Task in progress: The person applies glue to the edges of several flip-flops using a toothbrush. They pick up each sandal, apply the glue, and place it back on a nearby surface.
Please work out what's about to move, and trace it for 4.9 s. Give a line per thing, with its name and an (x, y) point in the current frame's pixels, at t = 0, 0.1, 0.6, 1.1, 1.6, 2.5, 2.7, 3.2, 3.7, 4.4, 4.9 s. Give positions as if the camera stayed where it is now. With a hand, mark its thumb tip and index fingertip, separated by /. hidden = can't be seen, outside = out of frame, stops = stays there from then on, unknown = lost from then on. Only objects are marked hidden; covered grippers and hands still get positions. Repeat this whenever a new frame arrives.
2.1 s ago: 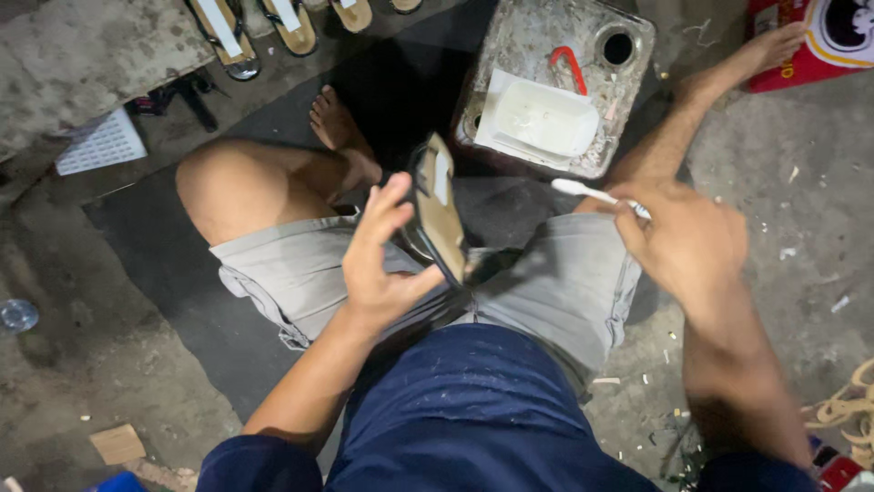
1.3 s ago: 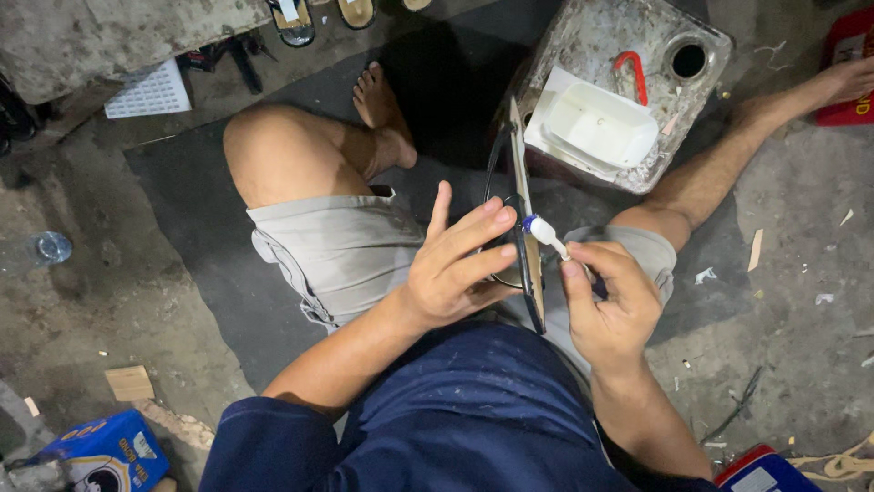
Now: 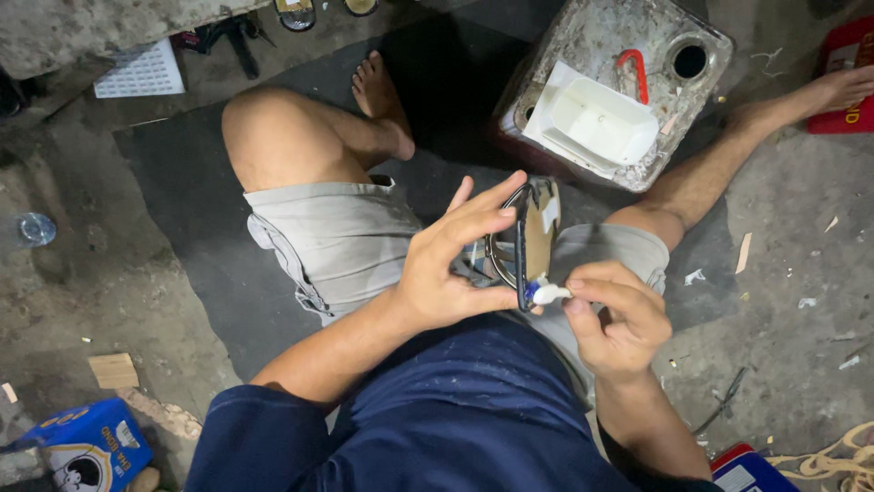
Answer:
white toothbrush with blue bristles: (561, 292) (563, 291) (565, 277) (580, 263) (581, 265) (565, 237) (561, 238) (556, 263) (558, 254) (551, 267) (610, 276)
tan sandal with black straps and white strip: (534, 243) (535, 250) (534, 251) (545, 284) (545, 302) (513, 284) (520, 288) (512, 281) (511, 284) (501, 274) (534, 149)
left hand: (521, 309)/(510, 217) (522, 312)/(512, 219) (528, 322)/(518, 199) (529, 334)/(534, 207) (524, 336)/(536, 206) (462, 234)/(492, 167) (480, 237)/(510, 173) (468, 227)/(493, 163) (468, 224)/(494, 163) (451, 212)/(492, 168) (431, 185)/(491, 156)
right hand: (570, 291)/(579, 281) (574, 287)/(582, 276) (575, 281)/(583, 271) (591, 263)/(604, 254) (593, 261)/(603, 251) (574, 241)/(585, 229) (569, 241)/(579, 230) (570, 264)/(577, 252) (571, 255)/(579, 246) (570, 270)/(577, 265) (547, 292)/(555, 256)

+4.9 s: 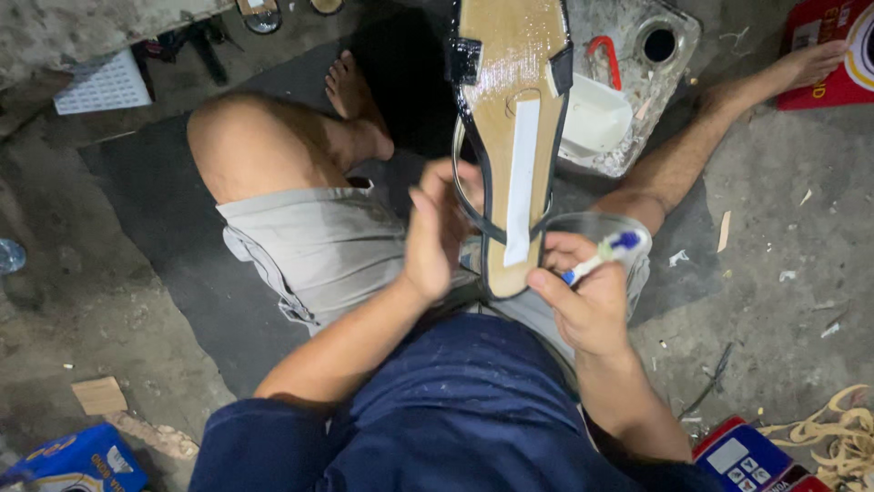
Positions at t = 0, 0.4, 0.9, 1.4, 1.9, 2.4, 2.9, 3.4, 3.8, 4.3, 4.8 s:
white toothbrush with blue bristles: (598, 260) (595, 154) (636, 127) (581, 200) (554, 226) (539, 264) (531, 280) (541, 267) (552, 254) (540, 268) (561, 362)
tan sandal with black straps and white strip: (512, 137) (444, 135) (452, 152) (532, 207) (524, 167) (495, 156) (477, 152) (492, 159) (512, 155) (505, 153) (478, 136)
left hand: (408, 181)/(468, 147) (408, 169)/(460, 149) (405, 174)/(469, 174) (474, 239)/(533, 220) (464, 239)/(513, 176) (447, 243)/(491, 162) (433, 229)/(467, 135) (445, 236)/(480, 146) (462, 234)/(498, 153) (452, 215)/(497, 137) (439, 175)/(469, 129)
right hand: (536, 281)/(541, 244) (601, 175)/(609, 159) (635, 145)/(645, 136) (583, 208)/(588, 195) (561, 227)/(568, 216) (548, 261)/(554, 250) (541, 277)/(548, 266) (556, 269)/(561, 258) (564, 262)/(572, 249) (549, 271)/(557, 262) (525, 283)/(550, 279)

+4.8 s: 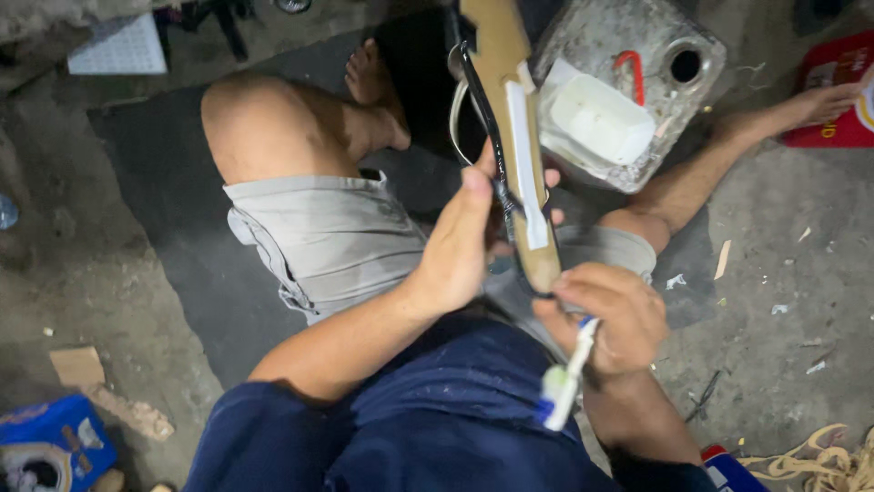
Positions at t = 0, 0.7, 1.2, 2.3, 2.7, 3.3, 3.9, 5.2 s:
white toothbrush with blue bristles: (574, 369) (703, 233) (657, 123) (548, 286) (562, 278) (557, 286) (600, 196) (577, 228)
tan sandal with black straps and white strip: (512, 137) (538, 210) (508, 204) (510, 194) (521, 219) (531, 234) (522, 263) (514, 264)
left hand: (471, 171)/(502, 129) (536, 238)/(516, 205) (515, 250)/(476, 189) (502, 249)/(500, 259) (516, 262)/(503, 251) (525, 282)/(503, 217) (497, 267)/(535, 190) (485, 227)/(531, 156)
right hand: (543, 288)/(570, 286) (612, 242)/(634, 224) (640, 130)/(640, 123) (557, 292)/(561, 277) (571, 283)/(580, 267) (564, 288)/(571, 275) (598, 210)/(618, 192) (593, 226)/(606, 215)

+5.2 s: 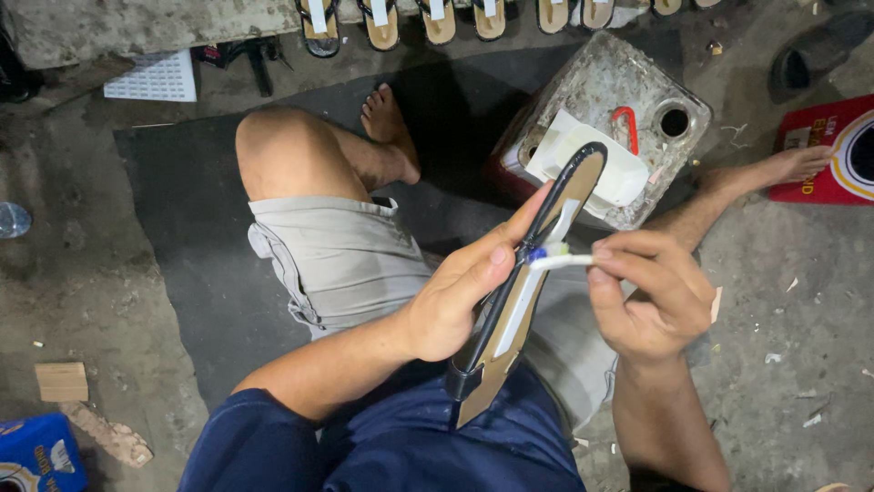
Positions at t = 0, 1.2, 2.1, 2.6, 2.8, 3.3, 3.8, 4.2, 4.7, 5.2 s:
white toothbrush with blue bristles: (580, 260) (630, 257) (592, 267) (559, 277) (550, 294) (547, 307) (538, 318) (631, 255) (808, 245) (610, 134)
tan sandal with black straps and white strip: (526, 284) (502, 272) (521, 241) (543, 245) (544, 234) (541, 226) (537, 217) (539, 199) (576, 234) (454, 242)
left hand: (507, 248)/(546, 192) (471, 198)/(529, 199) (495, 227)/(521, 202) (514, 242)/(539, 207) (513, 237)/(536, 200) (507, 229)/(533, 192) (501, 211)/(529, 180) (489, 195)/(521, 177) (508, 328)/(516, 282) (417, 305)/(468, 215)
right hand: (594, 259)/(607, 250) (639, 257)/(645, 253) (595, 276)/(598, 260) (571, 282)/(578, 274) (558, 293)/(567, 287) (554, 304)/(565, 296) (550, 315)/(559, 309) (588, 270)/(582, 259) (719, 262)/(698, 266) (529, 214)/(560, 198)

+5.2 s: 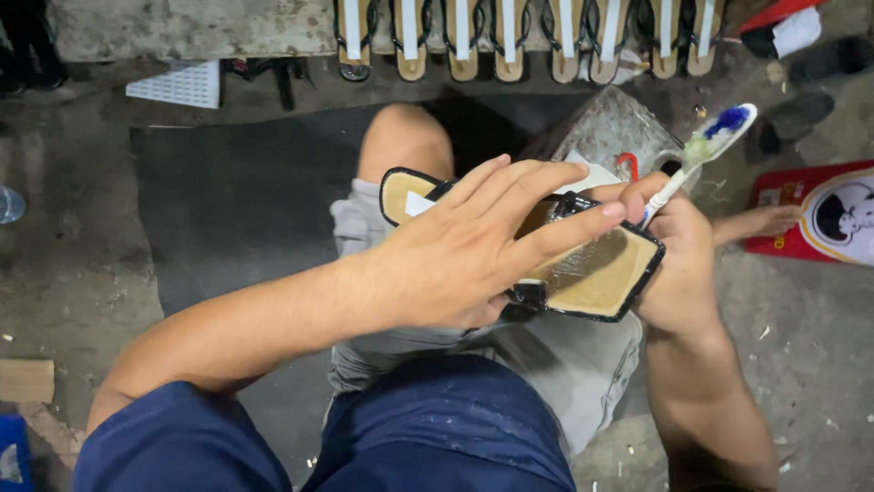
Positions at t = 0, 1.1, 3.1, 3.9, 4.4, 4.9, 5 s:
white toothbrush with blue bristles: (686, 171) (593, 229) (542, 234) (684, 300) (706, 240) (700, 286) (701, 298)
tan sandal with black straps and white strip: (533, 246) (291, 47) outside stops
tan sandal with black straps and white strip: hidden hidden hidden (602, 237) (602, 275) (600, 250) (617, 253)
left hand: (501, 297)/(628, 210) (316, 29)/outside (17, 57)/outside (559, 190)/(578, 153) (601, 312)/(581, 226) (605, 308)/(585, 228) (609, 311)/(604, 240)
right hand: (601, 230)/(629, 220) (546, 240)/(564, 245) (511, 239)/(519, 240) (608, 319)/(637, 321) (695, 249)/(703, 238) (714, 296)/(714, 291) (711, 314)/(711, 305)

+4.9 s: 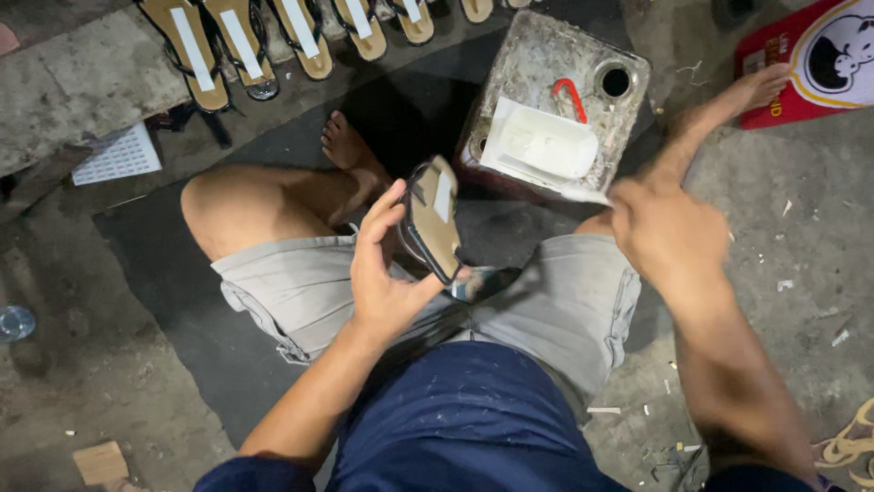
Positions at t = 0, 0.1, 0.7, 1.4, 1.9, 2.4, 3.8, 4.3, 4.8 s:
white toothbrush with blue bristles: (601, 200) (594, 216) (522, 252) (526, 263) (527, 289) (533, 272) (541, 288) (544, 298) (522, 260)
tan sandal with black straps and white strip: (434, 221) (449, 219) (479, 221) (486, 226) (488, 230) (510, 264) (516, 303) (515, 320) (488, 309)
left hand: (467, 272)/(404, 209) (472, 274)/(416, 217) (493, 293)/(469, 257) (496, 299)/(471, 263) (501, 298)/(471, 263) (502, 332)/(480, 258) (506, 359)/(500, 233) (492, 351)/(506, 229) (445, 268)/(478, 202)
right hand: (616, 206)/(618, 199) (608, 229)/(608, 219) (530, 260)/(536, 250) (538, 270)/(540, 259) (536, 292)/(544, 281) (542, 278)/(550, 268) (552, 284)/(559, 275) (556, 287)/(562, 276) (535, 260)/(543, 248)

